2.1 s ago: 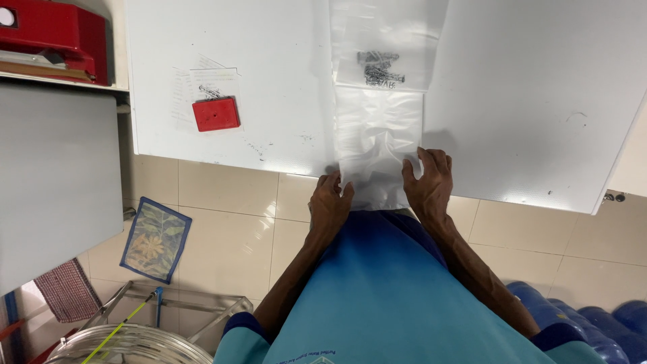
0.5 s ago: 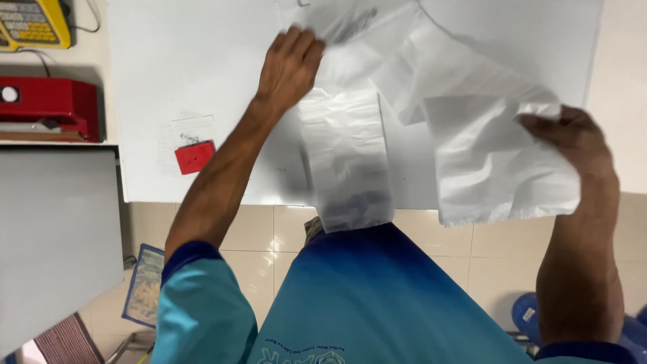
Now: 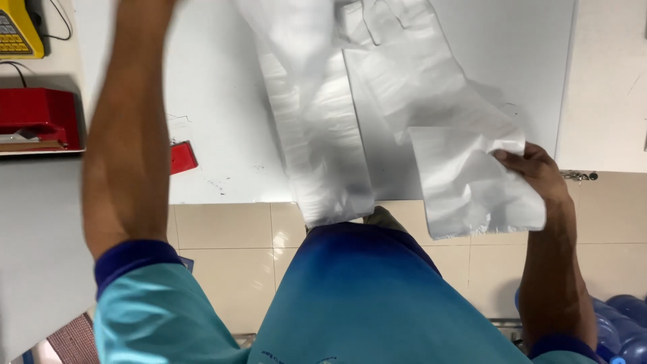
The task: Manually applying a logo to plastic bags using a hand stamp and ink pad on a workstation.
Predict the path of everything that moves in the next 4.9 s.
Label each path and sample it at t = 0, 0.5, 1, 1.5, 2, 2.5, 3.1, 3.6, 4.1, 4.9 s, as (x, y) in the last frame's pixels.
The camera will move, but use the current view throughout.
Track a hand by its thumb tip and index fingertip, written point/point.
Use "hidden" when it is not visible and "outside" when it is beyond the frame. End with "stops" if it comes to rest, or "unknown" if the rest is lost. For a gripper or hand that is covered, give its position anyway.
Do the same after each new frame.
stack of white plastic bags: (445, 116) (436, 115) (439, 120) (432, 138) (441, 95) (431, 88) (441, 90) (440, 93) (431, 98) (439, 83)
plastic bag with black logo: (294, 27) (291, 35) (289, 41) (358, 64) stops
right hand: (498, 156)/(493, 156) (481, 182)/(478, 179) (482, 185)/(474, 188) (483, 189)/(474, 188) (457, 160)/(454, 162) (460, 172)/(452, 175) (458, 169)/(451, 172) (454, 170)/(450, 170) (446, 172)/(446, 172) (435, 135)/(437, 106)

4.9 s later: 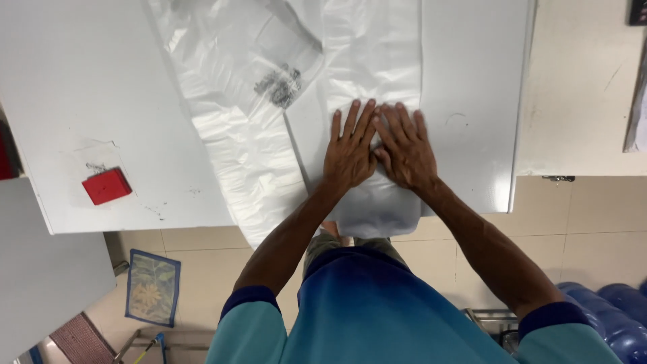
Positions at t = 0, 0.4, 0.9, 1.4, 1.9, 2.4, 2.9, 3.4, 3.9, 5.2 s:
stack of white plastic bags: (374, 96) (375, 120) (376, 108) (375, 118) (376, 119) (373, 111) (376, 115) (374, 108) (374, 117) (376, 106)
left hand: (374, 147)/(379, 112) (368, 143)/(349, 108) (385, 172)/(372, 127) (379, 181)/(349, 128) (387, 199)/(368, 151) (412, 235)/(400, 190) (414, 238)/(398, 188) (373, 144)/(367, 114) (366, 156)/(343, 113) (385, 162)/(363, 110)
right hand: (375, 154)/(374, 121) (373, 166)/(394, 111) (367, 178)/(367, 128) (394, 183)/(407, 119) (404, 194)/(402, 135) (394, 210)/(350, 177) (384, 128)/(348, 77) (371, 153)/(376, 114) (379, 169)/(404, 107) (384, 166)/(394, 107)

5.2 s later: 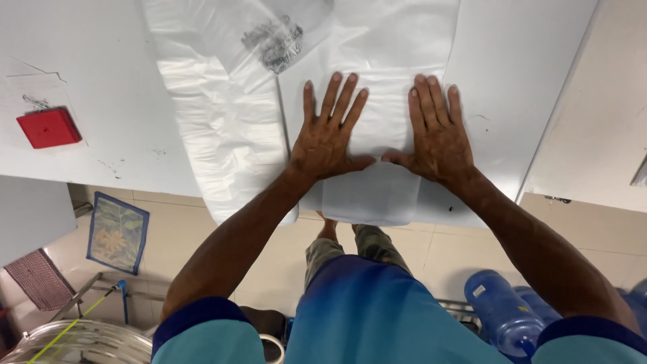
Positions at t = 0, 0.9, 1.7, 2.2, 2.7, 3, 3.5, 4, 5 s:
red hand stamp: (49, 127) (49, 127) outside (151, 189) (371, 219) (380, 175) (380, 137) (375, 136) (374, 142)
left hand: (384, 155)/(371, 90) (69, 174)/(16, 144) outside (112, 213)/(161, 147) (353, 237)/(381, 187) (362, 199)/(364, 150) (329, 144)/(325, 125) (321, 135)/(323, 130) (363, 135)/(342, 141)
right hand: (381, 157)/(408, 91) (295, 206)/(304, 181) (203, 207)/(206, 185) (208, 203)/(212, 173) (373, 245)/(363, 217) (385, 196)/(381, 174) (387, 156)/(386, 135) (381, 152)/(382, 132) (378, 150)/(399, 126)

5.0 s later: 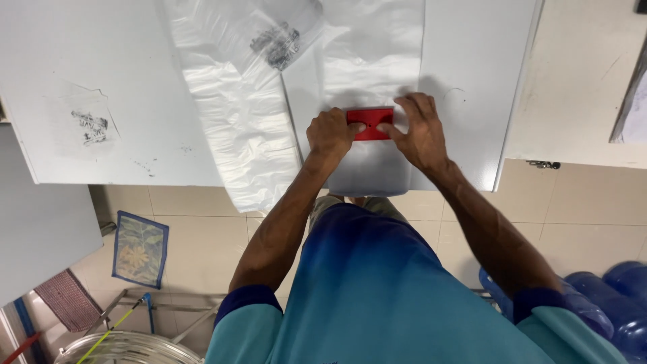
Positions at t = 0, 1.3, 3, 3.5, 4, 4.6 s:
red hand stamp: (370, 124) (373, 120) (385, 135) (373, 128) stops
stack of white plastic bags: (372, 76) (372, 76) hidden hidden (372, 101) (372, 101)
right hand: (374, 130)/(390, 106) (380, 123)/(399, 122) (388, 147)/(385, 126) (377, 143)/(373, 122) (381, 131)/(401, 123) (381, 128)/(397, 129)

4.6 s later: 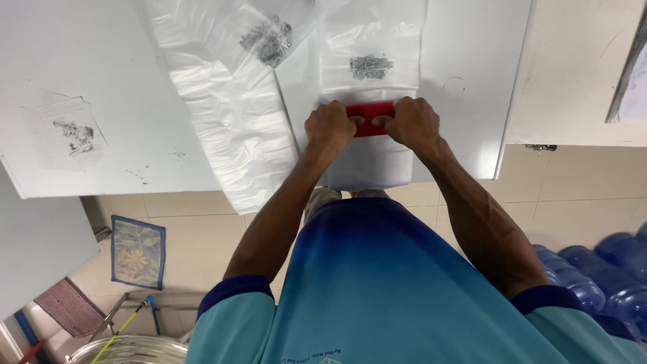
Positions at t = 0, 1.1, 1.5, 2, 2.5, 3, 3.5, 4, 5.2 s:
red hand stamp: (370, 118) (363, 120) (455, 77) (408, 137) (366, 122) (368, 119) (369, 120) stops
stack of white plastic bags: (370, 91) (370, 91) (367, 100) (368, 105) (367, 96) (366, 87) (366, 87) (366, 87) (368, 94)
left hand: (353, 116)/(343, 124) (362, 167)/(359, 169) (358, 165)/(353, 169) (358, 13)/(354, 15) unknown
right hand: (380, 120)/(396, 121) (372, 130)/(359, 107) (441, 106)/(461, 74) (409, 155)/(415, 128) (373, 134)/(367, 114) (374, 125)/(397, 124) (380, 123)/(395, 124) (374, 139)/(372, 103) (377, 139)/(372, 116)

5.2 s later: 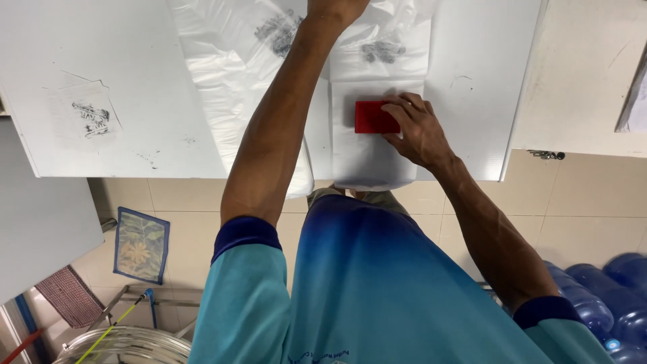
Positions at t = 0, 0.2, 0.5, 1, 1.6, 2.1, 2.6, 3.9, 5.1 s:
red hand stamp: (377, 116) (374, 115) (375, 110) (374, 111) (372, 110) (372, 112) (372, 110) (480, 130) (380, 113)
left hand: (355, 14)/(359, 8) (349, 3)/outside (360, 96)/(344, 101) (354, 103)/(350, 111) (355, 107)/(346, 119) (369, 62)/(363, 67) outside (368, 184)/(360, 171) unknown
right hand: (385, 132)/(381, 107) (381, 128)/(376, 104) (380, 122)/(396, 97) (386, 115)/(399, 120) (382, 114)/(401, 99) (379, 136)/(373, 97) (382, 131)/(369, 97) (481, 142)/(484, 128) (390, 128)/(383, 108)

